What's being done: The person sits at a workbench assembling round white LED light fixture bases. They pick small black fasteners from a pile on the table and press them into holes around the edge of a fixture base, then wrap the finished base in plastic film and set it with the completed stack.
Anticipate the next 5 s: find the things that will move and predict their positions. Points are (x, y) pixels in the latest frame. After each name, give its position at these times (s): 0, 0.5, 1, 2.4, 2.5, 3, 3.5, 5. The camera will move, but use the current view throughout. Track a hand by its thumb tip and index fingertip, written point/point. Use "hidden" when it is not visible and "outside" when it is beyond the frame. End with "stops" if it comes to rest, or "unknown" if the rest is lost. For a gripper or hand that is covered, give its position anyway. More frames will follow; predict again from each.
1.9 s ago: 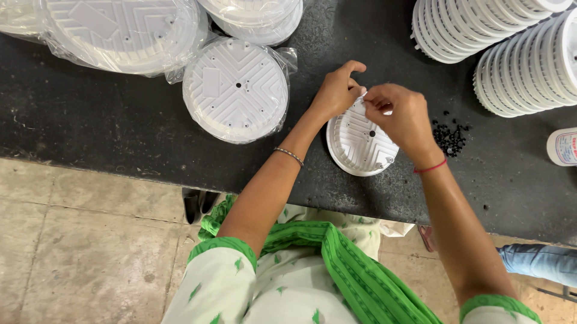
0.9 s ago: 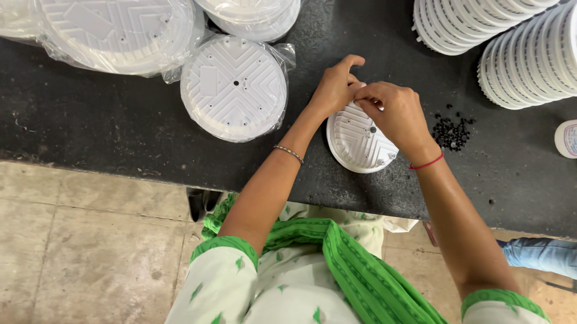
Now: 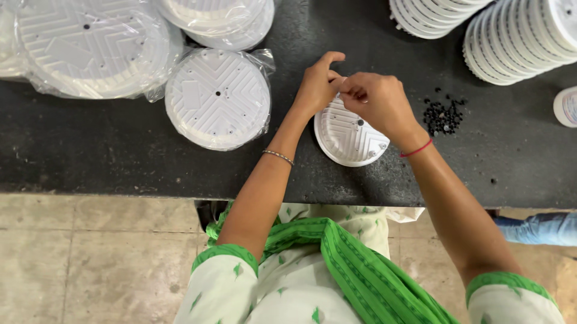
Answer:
round white fixture base: (217, 98) (217, 98) (217, 98) (217, 98) (217, 98) (217, 98) (259, 100) (320, 132)
clear plastic bag: (221, 96) (221, 96) (221, 96) (221, 96) (221, 96) (221, 96) (259, 96) (319, 134)
left hand: (346, 80)/(341, 55) (338, 82)/(336, 59) (339, 77)/(335, 51) (346, 60)/(341, 43) (347, 60)/(342, 44) (303, 76)/(302, 63) (239, 127)/(220, 125) (318, 142)/(316, 117)
right hand: (345, 96)/(346, 89) (414, 141)/(418, 136) (384, 134)/(376, 126) (477, 87)/(479, 76) (430, 122)/(429, 112) (379, 144)/(376, 137) (372, 144)/(369, 138) (331, 148)/(336, 113)

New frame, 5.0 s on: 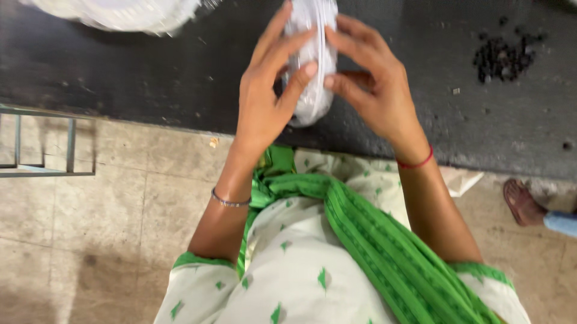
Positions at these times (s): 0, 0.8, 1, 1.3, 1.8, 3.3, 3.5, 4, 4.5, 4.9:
round white fixture base: (311, 59) (306, 65) (310, 63) (307, 68) (311, 69) (340, 107) (340, 109) (341, 108) (344, 110) (352, 102)
clear plastic bag: (311, 61) (305, 63) (309, 61) (306, 64) (322, 66) (342, 106) (342, 107) (349, 108) (360, 108) (359, 96)
left hand: (309, 71)/(308, 42) (270, 75)/(275, 64) (281, 53)/(274, 18) (308, 65)/(308, 42) (276, 55)/(273, 47) (396, 140)/(398, 109) (386, 135)/(391, 113) (394, 97)/(388, 93) (278, 66)/(271, 55) (294, 55)/(293, 53)
right hand: (326, 80)/(328, 35) (342, 77)/(341, 72) (342, 54)/(342, 22) (326, 65)/(324, 42) (373, 68)/(373, 67) (391, 147)/(390, 127) (389, 148)/(406, 103) (399, 129)/(402, 117) (403, 117)/(409, 108) (402, 101)/(402, 96)

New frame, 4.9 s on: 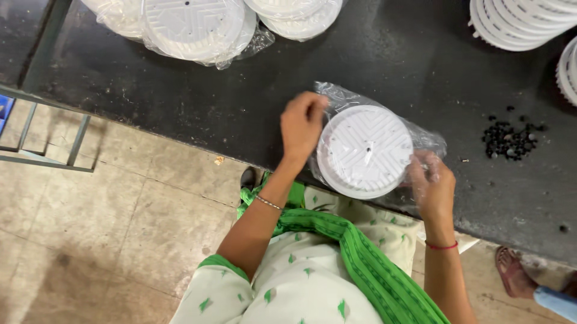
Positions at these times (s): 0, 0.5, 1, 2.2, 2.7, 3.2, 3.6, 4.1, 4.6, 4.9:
round white fixture base: (365, 151) (397, 96) stops
clear plastic bag: (374, 148) (278, 106) (386, 180) hidden hidden hidden hidden hidden hidden hidden
left hand: (321, 102)/(320, 100) (206, 93)/(208, 97) (379, 112)/(376, 120) (357, 216)/(357, 195) (366, 194)/(370, 174) (363, 184)/(367, 170) (351, 174)/(353, 161) (371, 160)/(369, 143) (368, 161)/(366, 144) (355, 136)/(351, 116)
right hand: (412, 159)/(413, 155) (435, 117)/(428, 116) (400, 208)/(426, 169) (407, 192)/(405, 190) (403, 203)/(413, 210) (428, 201)/(452, 212) (422, 195)/(441, 202) (424, 181)/(437, 182) (426, 192)/(437, 188) (419, 230)/(426, 221)

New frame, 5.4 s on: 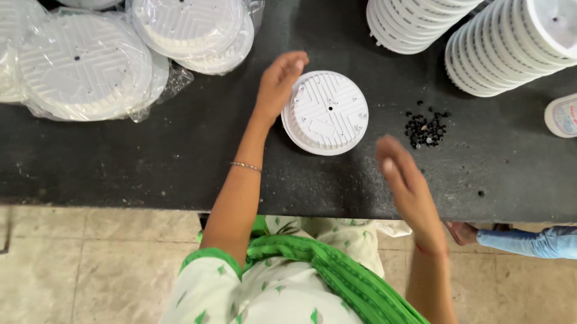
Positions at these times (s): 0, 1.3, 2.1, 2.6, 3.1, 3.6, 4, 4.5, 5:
round white fixture base: (325, 112) (328, 132) stops
small black plug: hidden (421, 151) (369, 129) (335, 127) stops
left hand: (302, 61)/(307, 53) (324, 98)/(328, 88) (331, 104)/(333, 85) (334, 103)/(335, 85) (332, 103)/(333, 84) (328, 106)/(331, 87) (327, 107)/(332, 89) (330, 107)/(334, 88) (331, 105)/(335, 87)
right hand: (389, 167)/(387, 145) (424, 157)/(428, 149) (374, 137)/(375, 126) (343, 133)/(341, 124) (344, 134)/(342, 123) (350, 150)/(338, 128) (351, 153)/(338, 132) (342, 133)/(341, 124) (342, 132)/(342, 124)

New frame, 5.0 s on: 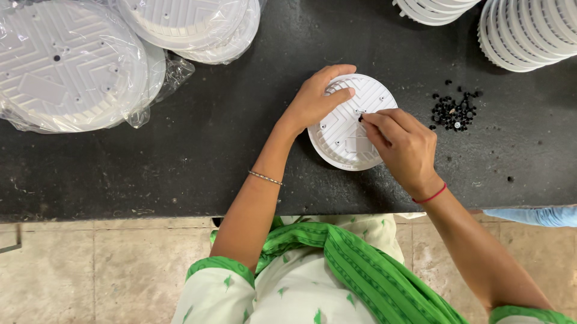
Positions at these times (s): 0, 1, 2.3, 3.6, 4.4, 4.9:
small silver screw: hidden hidden hidden (416, 142) (398, 125) (395, 125)
right hand: (367, 124)/(367, 115) (384, 107)/(389, 82) (363, 126)/(360, 68) (417, 148)/(424, 144) (402, 129)/(405, 119) (400, 128)/(400, 121)

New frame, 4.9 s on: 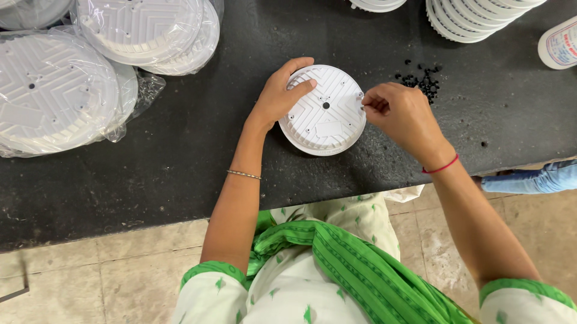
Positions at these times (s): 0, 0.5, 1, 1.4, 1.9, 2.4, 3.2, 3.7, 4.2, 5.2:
left hand: (314, 83)/(312, 61) (312, 83)/(311, 61) (311, 83)/(310, 62) (312, 83)/(311, 61) (312, 83)/(311, 61) (311, 83)/(310, 61) (312, 83)/(311, 62) (312, 83)/(311, 61) (312, 83)/(311, 62) (302, 70)/(312, 62)
right hand: (367, 108)/(367, 101) (367, 109)/(364, 101) (366, 111)/(365, 102) (367, 110)/(366, 102) (365, 95)/(364, 87) (363, 95)/(363, 88) (365, 98)/(364, 89) (365, 97)/(363, 91) (365, 97)/(363, 89) (298, 102)/(295, 97)

